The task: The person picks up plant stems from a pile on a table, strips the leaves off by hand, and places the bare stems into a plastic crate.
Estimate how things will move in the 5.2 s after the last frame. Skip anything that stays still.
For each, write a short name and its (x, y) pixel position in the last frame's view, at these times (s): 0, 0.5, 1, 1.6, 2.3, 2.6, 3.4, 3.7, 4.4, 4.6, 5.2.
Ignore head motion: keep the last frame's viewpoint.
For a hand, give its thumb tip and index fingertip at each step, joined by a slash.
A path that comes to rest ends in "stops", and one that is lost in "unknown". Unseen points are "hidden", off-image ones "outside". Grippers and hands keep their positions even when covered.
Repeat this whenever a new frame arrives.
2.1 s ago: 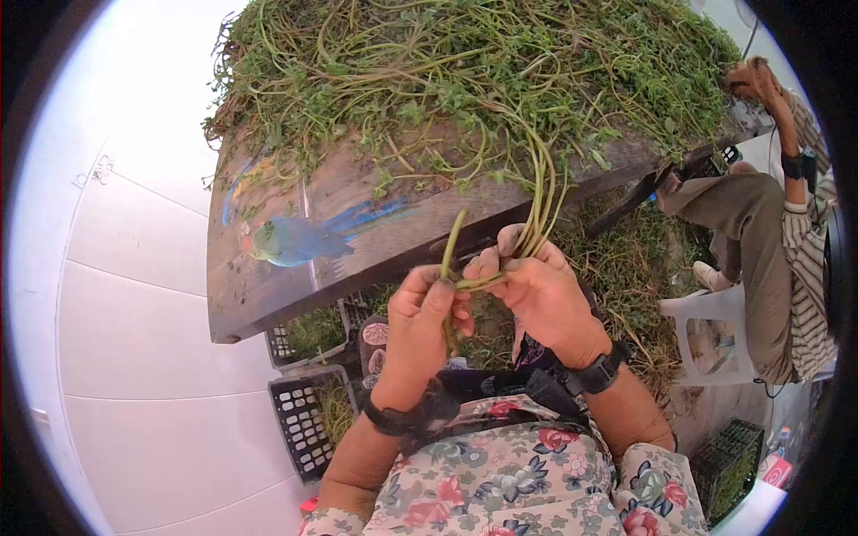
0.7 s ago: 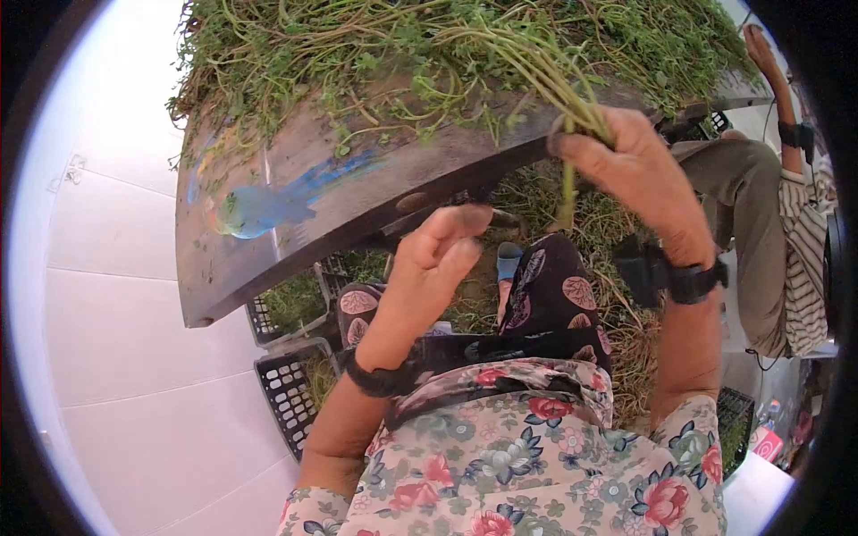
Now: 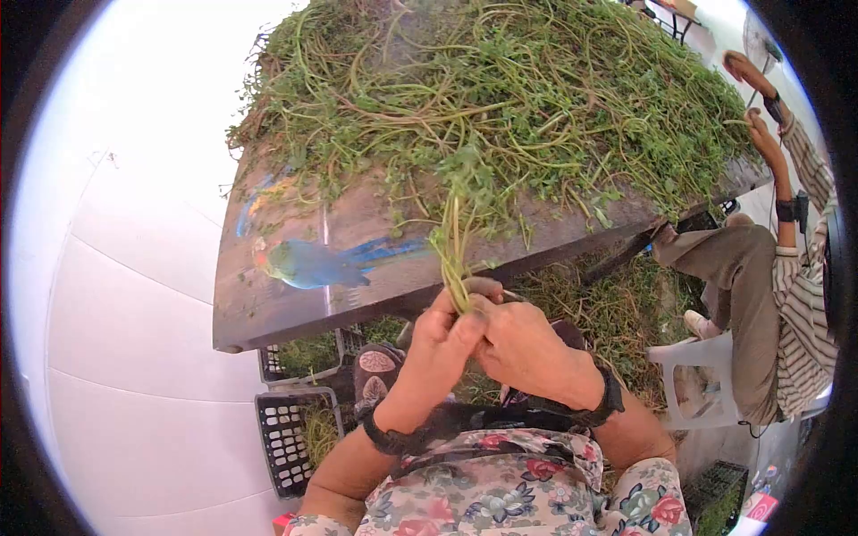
bunch of green plant stems: (457, 279) (320, 235) (326, 228) (320, 216) (380, 85) (395, 76) (375, 78) (377, 74) (320, 55) (342, 48) (379, 72)
left hand: (481, 313)/(490, 292) (332, 246)/(343, 247) (328, 235)/(350, 237) (307, 223)/(320, 246) (385, 91)/(387, 94) (374, 78)/(388, 85) (368, 75)/(380, 84) (375, 85)/(381, 91) (323, 58)/(335, 55) (345, 53)/(363, 46) (368, 68)/(387, 70)
right hand: (470, 333)/(469, 313) (492, 360)/(486, 345) (480, 265)/(467, 231) (518, 178)/(510, 168) (516, 169)/(509, 164) (407, 92)/(404, 107) (423, 52)/(421, 53) (446, 41)/(440, 42) outside (440, 58)/(434, 62) (373, 111)/(376, 125)

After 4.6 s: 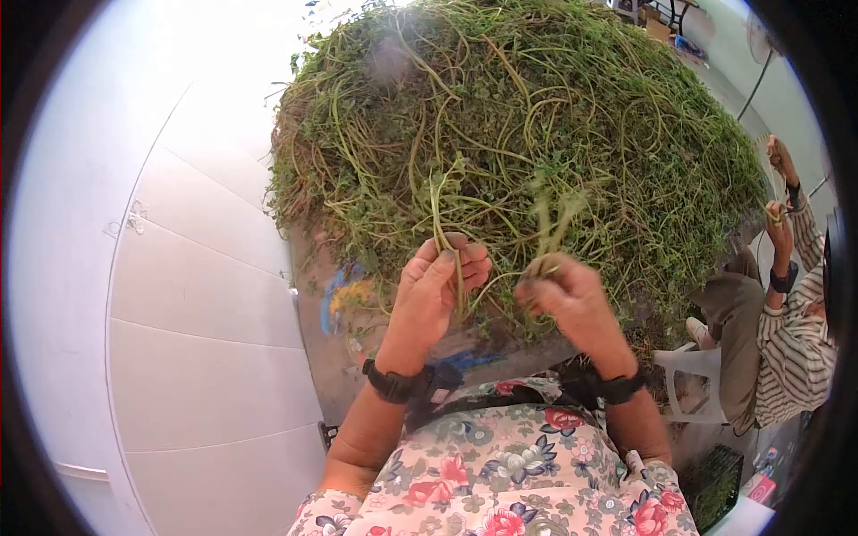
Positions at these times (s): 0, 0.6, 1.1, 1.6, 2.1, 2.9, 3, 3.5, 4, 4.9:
bunch of green plant stems: (442, 239) (476, 260) (439, 242) (441, 244) (460, 254) (464, 254) (468, 255) (460, 259) (475, 271) (467, 266)
left hand: (450, 251)/(461, 236) (471, 265)/(483, 259) (434, 245)/(444, 242) (441, 250)/(447, 246) (461, 258)/(470, 252) (484, 270)/(475, 260) (484, 276)/(480, 269) (472, 279)/(464, 275) (477, 295)/(479, 284) (477, 284)/(473, 280)
right hand: (535, 282)/(527, 274) (481, 310)/(478, 309) (495, 288)/(483, 303) (492, 289)/(481, 294) (485, 297)/(482, 310) (512, 253)/(503, 255) (506, 260)/(498, 265) (510, 296)/(501, 286) (528, 281)/(520, 271) (524, 285)/(515, 288)

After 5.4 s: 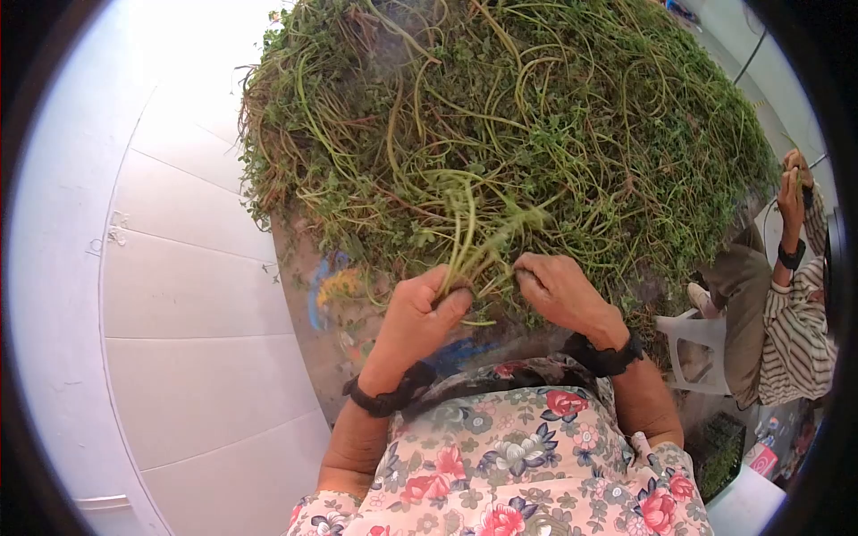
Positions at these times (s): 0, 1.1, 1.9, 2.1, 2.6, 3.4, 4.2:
bunch of green plant stems: (460, 268) (449, 260) (471, 269) (466, 270) (478, 273) (487, 275) (487, 281)
handful of green leaves: hidden (526, 263) hidden hidden hidden hidden (557, 279)
left hand: (470, 296)/(469, 285) (471, 276)/(473, 278) (482, 284)/(476, 285) (481, 286)/(474, 286) (485, 294)/(483, 291) stops
right hand: (525, 274)/(522, 272) (513, 276)/(504, 268) (518, 269)/(513, 259) (541, 245)/(532, 239) (517, 284)/(513, 277) (546, 260)/(540, 240) (546, 257)/(541, 264)

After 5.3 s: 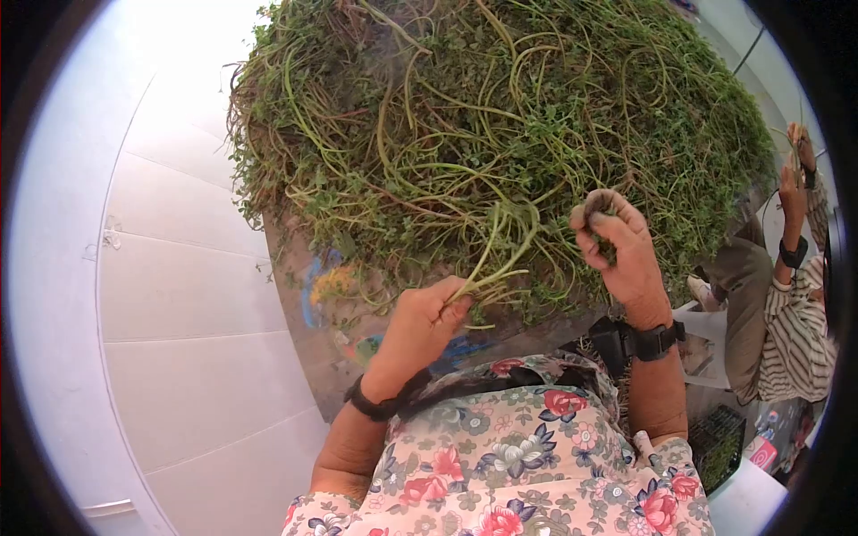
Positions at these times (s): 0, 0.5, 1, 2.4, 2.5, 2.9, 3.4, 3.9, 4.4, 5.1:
bunch of green plant stems: (479, 279) (492, 292) (477, 287) (496, 293) (499, 291) (483, 284) (486, 288) (470, 277) (476, 285) (477, 288)
handful of green leaves: (601, 241) (533, 256) (591, 241) (546, 238) (551, 222) (616, 191) (538, 253) (545, 253) (558, 267) (562, 241)
left hand: (469, 296)/(470, 300) (485, 313)/(488, 300) (475, 303)/(470, 301) (476, 317)/(466, 315) (483, 313)/(472, 311) (479, 303)/(467, 305) (485, 308)/(477, 306) (468, 293)/(467, 293) (473, 303)/(474, 306) (471, 305)/(471, 311)
right hand: (597, 212)/(591, 207) (526, 270)/(523, 262) (586, 219)/(580, 220) (545, 253)/(550, 242) (547, 236)/(548, 233) (611, 195)/(600, 190) (527, 259)/(518, 257) (547, 261)/(535, 264) (537, 244)/(528, 235) (545, 250)/(535, 244)

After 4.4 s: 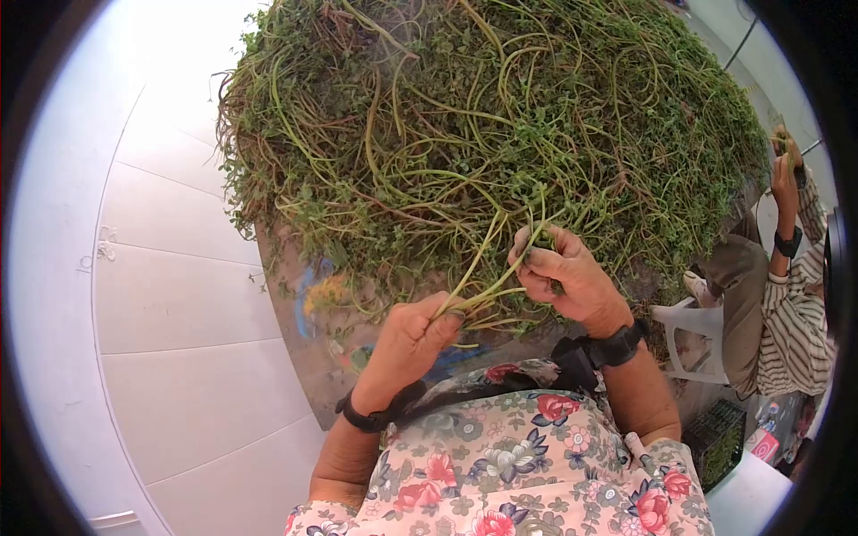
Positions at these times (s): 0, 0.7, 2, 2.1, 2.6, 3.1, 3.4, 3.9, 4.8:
bunch of green plant stems: (466, 295) (468, 297) (468, 300) (464, 300) (443, 291) (430, 284) (393, 275) (335, 334) (287, 405)
handful of green leaves: (550, 275) (554, 247) hidden hidden hidden (618, 224) (580, 251) (497, 298) (406, 322)
left hand: (464, 314)/(466, 315) (462, 316)/(463, 321) (464, 317)/(465, 312) (462, 319)/(462, 313) (440, 310)/(437, 306) (428, 299)/(434, 311) (387, 283)/(410, 293) (343, 336)/(352, 321) (289, 415)/(299, 404)
right hand: (528, 252)/(518, 243) (536, 258)/(526, 251) (519, 281)/(503, 258) (512, 295)/(498, 278) (546, 281)/(540, 270) (616, 194)/(605, 194) (572, 211)/(568, 228) (475, 269)/(474, 282) (342, 383)/(334, 374)

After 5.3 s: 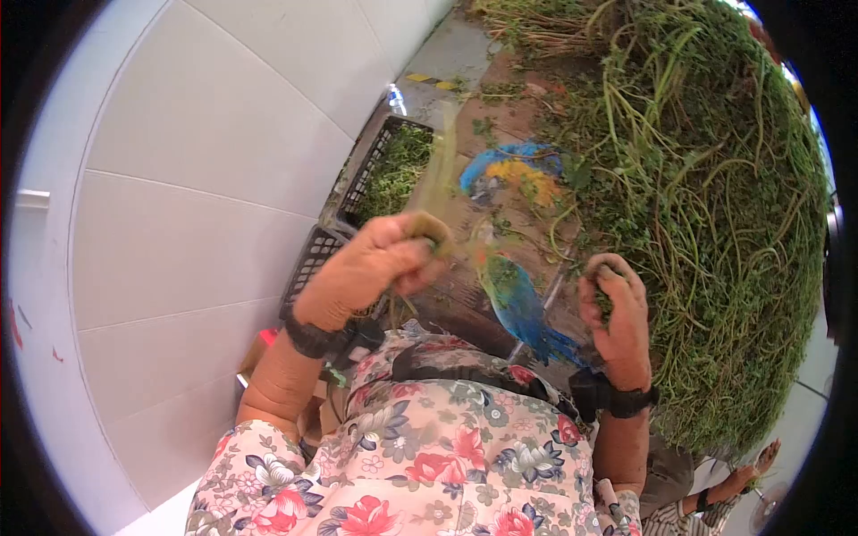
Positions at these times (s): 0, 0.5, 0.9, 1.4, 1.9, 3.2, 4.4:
bunch of green plant stems: (436, 221) (293, 257) hidden hidden hidden hidden hidden
handful of green leaves: (603, 300) (551, 268) (532, 251) (367, 164) hidden hidden hidden
left hand: (430, 246)/(446, 249) (297, 267)/(296, 256) (323, 293)/(328, 291) (322, 305)/(328, 303) (332, 236)/(340, 232) (570, 318)/(574, 307) (636, 314)/(616, 331)
right hand: (600, 270)/(591, 268) (551, 236)/(543, 241) (533, 218)/(524, 222) (396, 124)/(409, 115) (549, 217)/(534, 213) (820, 335)/(822, 317) (639, 311)/(637, 279)

